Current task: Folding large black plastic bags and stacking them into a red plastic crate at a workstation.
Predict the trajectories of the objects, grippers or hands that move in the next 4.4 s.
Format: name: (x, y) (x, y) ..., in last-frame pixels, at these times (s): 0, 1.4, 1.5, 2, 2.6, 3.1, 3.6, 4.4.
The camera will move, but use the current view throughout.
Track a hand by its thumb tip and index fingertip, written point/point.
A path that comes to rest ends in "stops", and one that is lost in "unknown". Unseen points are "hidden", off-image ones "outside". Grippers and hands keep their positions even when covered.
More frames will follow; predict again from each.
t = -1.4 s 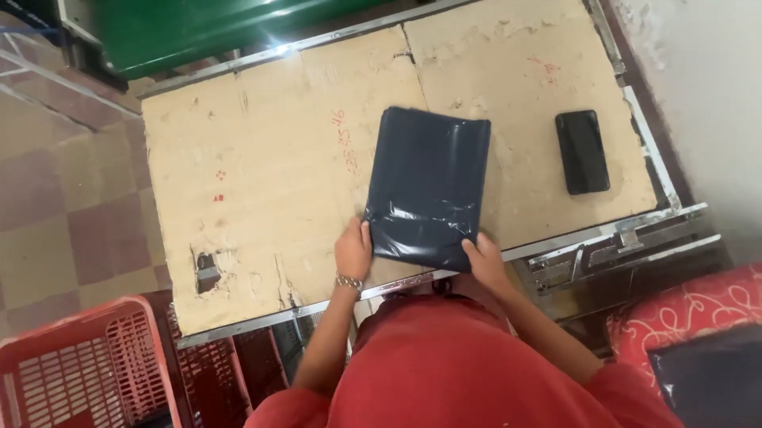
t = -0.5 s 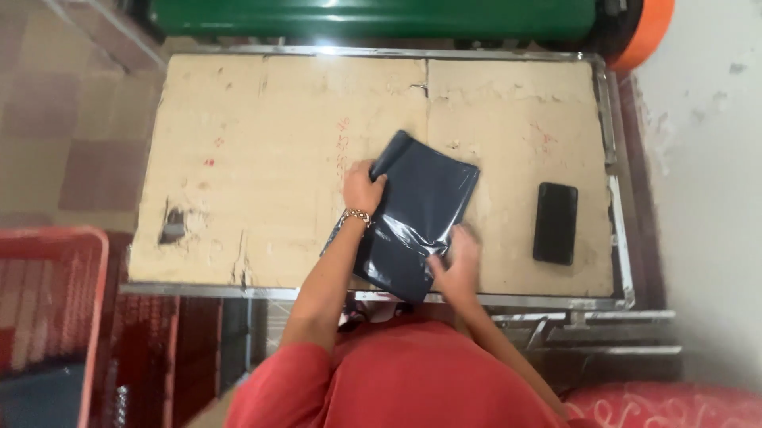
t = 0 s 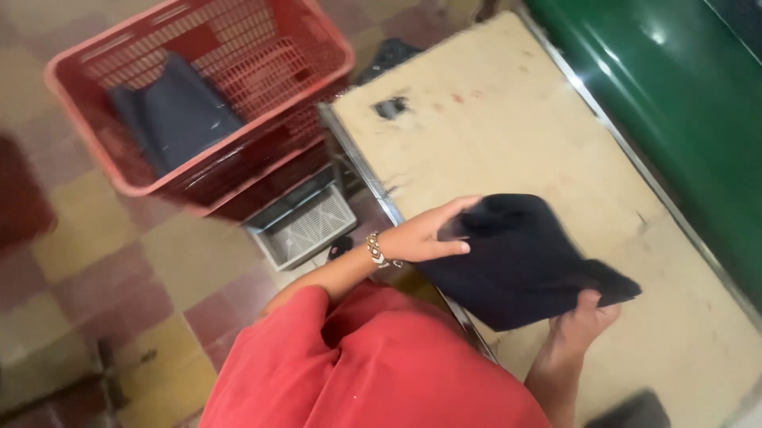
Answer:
black plastic bag: (524, 262) (178, 111) (165, 99) (173, 100) stops
left hand: (468, 247)/(483, 201) (133, 99)/(100, 90) (154, 80)/(109, 60) (211, 75)/(171, 67) (192, 92)/(144, 94) (174, 63)/(147, 74) (273, 47)/(250, 2) (477, 209)/(473, 178)
right hand: (597, 283)/(614, 274) (418, 128)/(413, 124) (417, 130)/(412, 125) (414, 134)/(415, 133) (438, 152)/(437, 151) (443, 172)/(445, 169) (475, 207)/(476, 204) (525, 316)/(560, 316)

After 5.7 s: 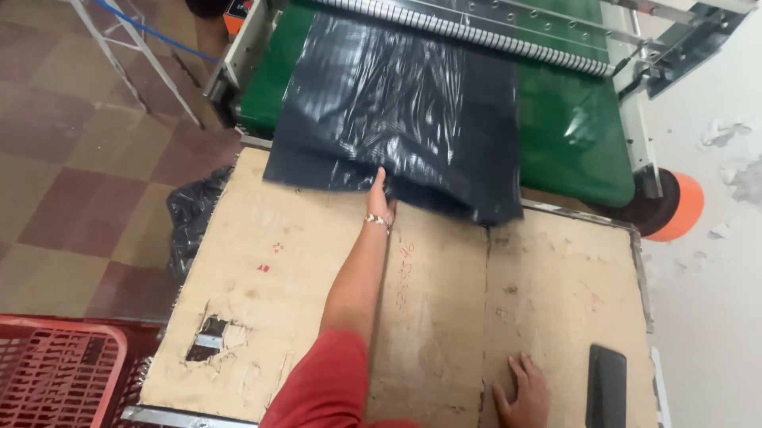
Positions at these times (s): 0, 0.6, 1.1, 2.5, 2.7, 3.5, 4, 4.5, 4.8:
black plastic bag: (399, 113) (384, 334) (378, 372) outside outside (380, 267) (375, 270) (372, 275) (372, 275)
left hand: (382, 168)/(388, 174) (362, 338)/(362, 325) outside outside (65, 421)/(98, 418) (210, 372)/(193, 381) (189, 380)/(184, 391) (301, 399)/(293, 381) (310, 396)/(306, 360)
right hand: (493, 383)/(511, 355) (572, 352)/(541, 331) outside/(521, 417) unknown

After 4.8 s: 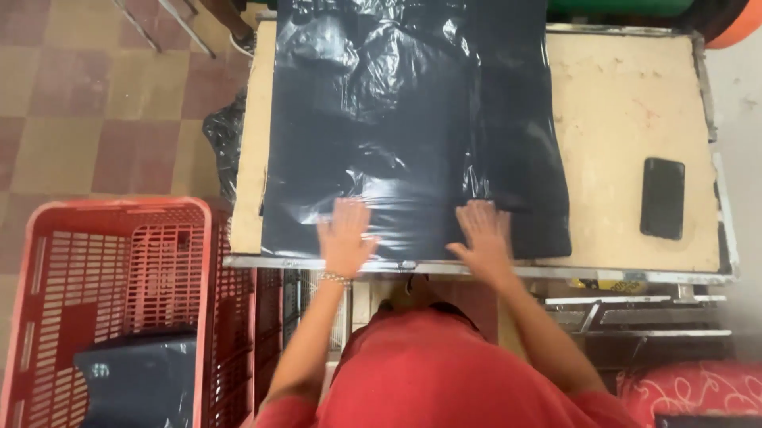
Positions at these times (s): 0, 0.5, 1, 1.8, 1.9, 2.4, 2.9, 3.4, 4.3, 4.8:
black plastic bag: (411, 125) (411, 125) (411, 125) (421, 147) (419, 162) (407, 177) (411, 164) (417, 165) (424, 152) (426, 157)
left hand: (373, 237)/(364, 204) (373, 143)/(364, 114) (367, 87)/(353, 58) (287, 46)/(330, 72) (267, 62)/(301, 87) (266, 90)/(260, 76) (375, 99)/(360, 67) (287, 74)/(284, 69) (277, 192)/(281, 193) (391, 194)/(392, 165)
right hand: (451, 244)/(463, 207) (445, 160)/(454, 122) (472, 73)/(488, 43) (564, 77)/(555, 76) (554, 93)/(551, 95) (551, 121)/(547, 119) (436, 108)/(445, 71) (534, 77)/(541, 72) (557, 207)/(555, 202) (406, 197)/(415, 162)

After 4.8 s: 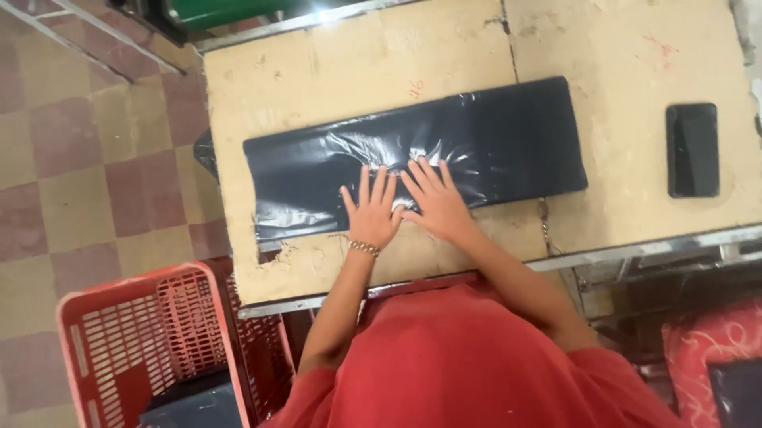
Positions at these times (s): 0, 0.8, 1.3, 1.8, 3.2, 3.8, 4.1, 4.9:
black plastic bag: (414, 158) (414, 158) (417, 159) (463, 202) (504, 179) (522, 223) (415, 315) outside
left hand: (393, 208)/(386, 177) (332, 160)/(292, 132) (340, 230)/(343, 221) (414, 172)/(417, 199) (484, 195)/(463, 162) (501, 276)/(481, 261) (370, 403)/(347, 397) outside
right hand: (409, 209)/(409, 170) (499, 123)/(524, 83) (397, 226)/(390, 196) (443, 256)/(440, 254) (500, 265)/(501, 219) (550, 136)/(532, 125) (446, 235)/(421, 215) (223, 397)/(220, 388)

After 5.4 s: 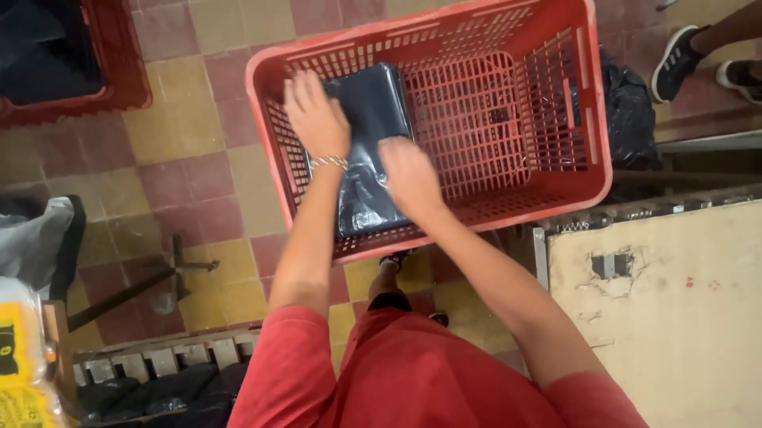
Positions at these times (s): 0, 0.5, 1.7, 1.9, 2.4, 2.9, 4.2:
left hand: (332, 103)/(309, 71) (366, 128)/(333, 99) (360, 165)/(343, 138) (349, 183)/(345, 179) (363, 203)/(346, 177) (540, 315)/(546, 296) (727, 395)/(717, 379)
right hand: (395, 181)/(391, 139) (386, 186)/(379, 118) (415, 213)/(378, 154) (414, 208)/(375, 153) (414, 192)/(406, 147) (628, 364)/(680, 353) outside

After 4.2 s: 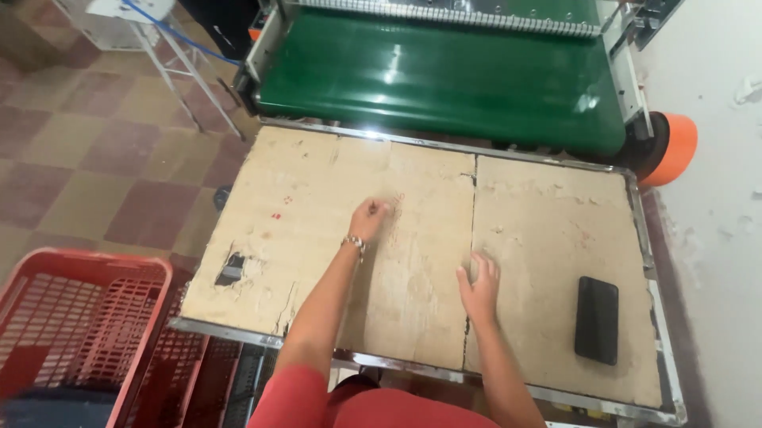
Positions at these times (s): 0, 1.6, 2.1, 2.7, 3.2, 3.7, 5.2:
black plastic bag: hidden (351, 318) (361, 228) (362, 219) (357, 229) (367, 227) (375, 234)
left hand: (388, 206)/(383, 207) outside (280, 152)/(263, 136) (237, 306)/(231, 315) (217, 316)/(214, 317) (207, 313)/(206, 310) (349, 195)/(344, 169)
right hand: (462, 267)/(473, 254) (536, 385)/(520, 386) (517, 241)/(521, 243) (524, 310)/(533, 321) (511, 325)/(518, 339) (500, 363)/(510, 372) (429, 192)/(443, 171)

